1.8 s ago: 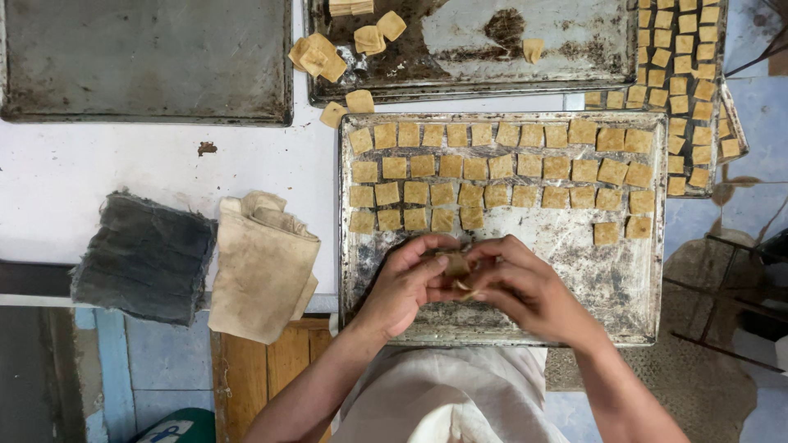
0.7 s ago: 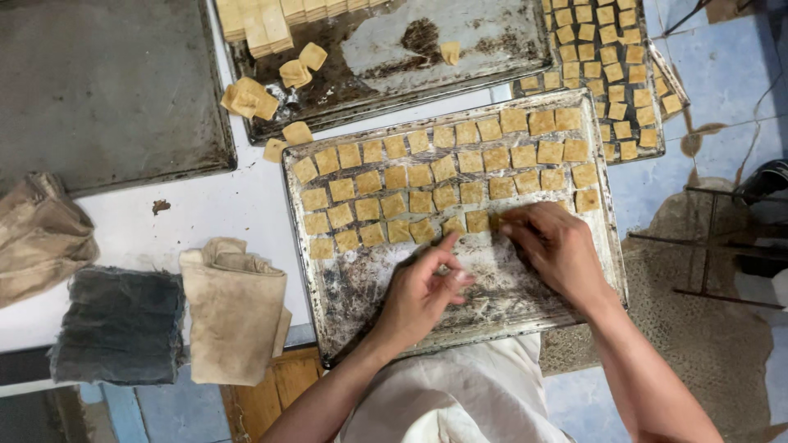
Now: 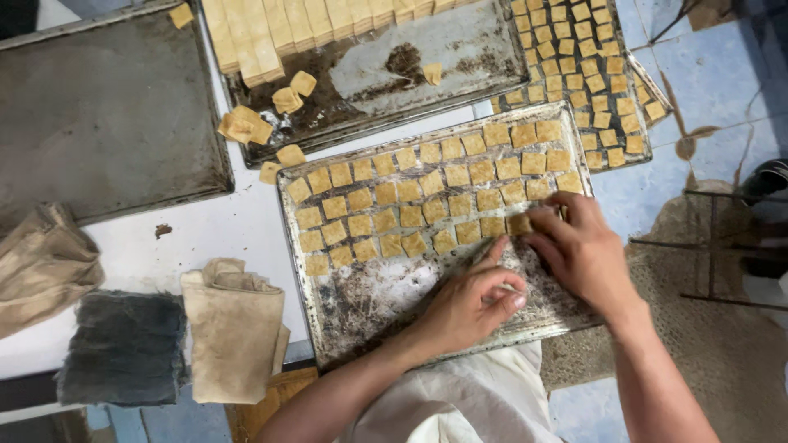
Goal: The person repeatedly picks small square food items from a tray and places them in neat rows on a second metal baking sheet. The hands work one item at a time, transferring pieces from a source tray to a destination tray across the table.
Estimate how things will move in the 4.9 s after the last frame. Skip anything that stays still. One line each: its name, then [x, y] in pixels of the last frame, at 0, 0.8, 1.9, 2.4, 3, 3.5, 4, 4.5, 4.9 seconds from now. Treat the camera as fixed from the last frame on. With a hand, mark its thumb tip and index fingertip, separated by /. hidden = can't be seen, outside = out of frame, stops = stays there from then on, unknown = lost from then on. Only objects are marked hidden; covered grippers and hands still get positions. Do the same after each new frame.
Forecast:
square dough piece: [492, 226] [460, 206] stops
square dough piece: [518, 224] [482, 204] stops
small stack of dough squares: [270, 172] [250, 141] [240, 71] [228, 49] [211, 17] [215, 15] [220, 13] [374, 249] [365, 282]
left hand: [523, 301]/[518, 298] [239, 147]/[236, 146] [246, 87]/[221, 54] [224, 60]/[226, 51] [187, 13]/[192, 7] [241, 10]/[230, 1] [213, 17]/[208, 14] [362, 261]/[370, 238] [337, 279]/[352, 266]
right hand: [530, 239]/[529, 214] [525, 223]/[530, 199] unknown

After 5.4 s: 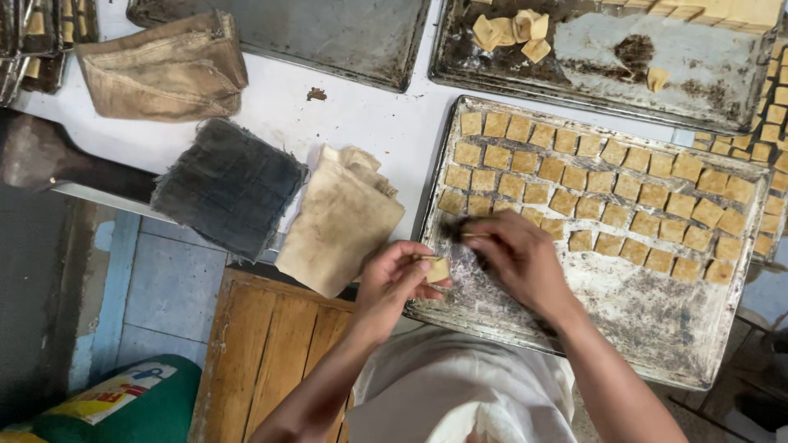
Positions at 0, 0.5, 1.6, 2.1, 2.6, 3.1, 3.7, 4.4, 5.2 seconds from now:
small stack of dough squares: [436, 269] [434, 260] [444, 279] [450, 275] [471, 279] [491, 277] hidden hidden hidden
square dough piece: [473, 234] [434, 230] stops
square dough piece: hidden hidden hidden hidden hidden [520, 245] [535, 250] stops
square dough piece: hidden hidden hidden hidden hidden hidden [581, 249] [615, 258] [615, 258]
small stack of dough squares: outside outside outside outside outside outside outside outside [553, 162]
left hand: [427, 264]/[434, 255] [422, 260]/[433, 250] [435, 265]/[448, 265] [434, 264]/[446, 264] [457, 271]/[468, 269] [483, 281]/[488, 256] [521, 306]/[522, 303] [552, 299]/[548, 282] outside
right hand: [475, 243]/[475, 231] [458, 252]/[462, 228] [456, 292]/[450, 277] [461, 292]/[455, 279] [494, 238]/[500, 229] [517, 275]/[515, 248] [555, 266]/[560, 254] [575, 290]/[578, 266] [616, 302]/[627, 284]

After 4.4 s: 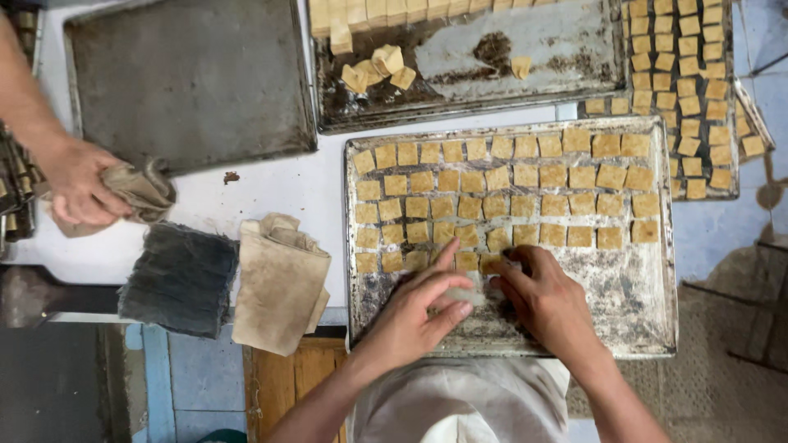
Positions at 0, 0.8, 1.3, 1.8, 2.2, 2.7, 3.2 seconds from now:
small stack of dough squares: [341, 41] [434, 176] [509, 284] [479, 289] [492, 298] [518, 311] [533, 314]
square dough piece: hidden hidden hidden [504, 307] [510, 272] stops
left hand: [466, 303]/[465, 285] [337, 21]/[335, 11] [492, 289]/[500, 268] [463, 289]/[471, 284] [477, 298]/[481, 295] [497, 301]/[505, 305] [504, 305]/[512, 302]
right hand: [497, 284]/[492, 261] [540, 286]/[546, 265] [510, 294]/[509, 269] [515, 316]/[510, 303] [538, 277]/[537, 261] [520, 318]/[522, 304] [571, 281]/[568, 270]

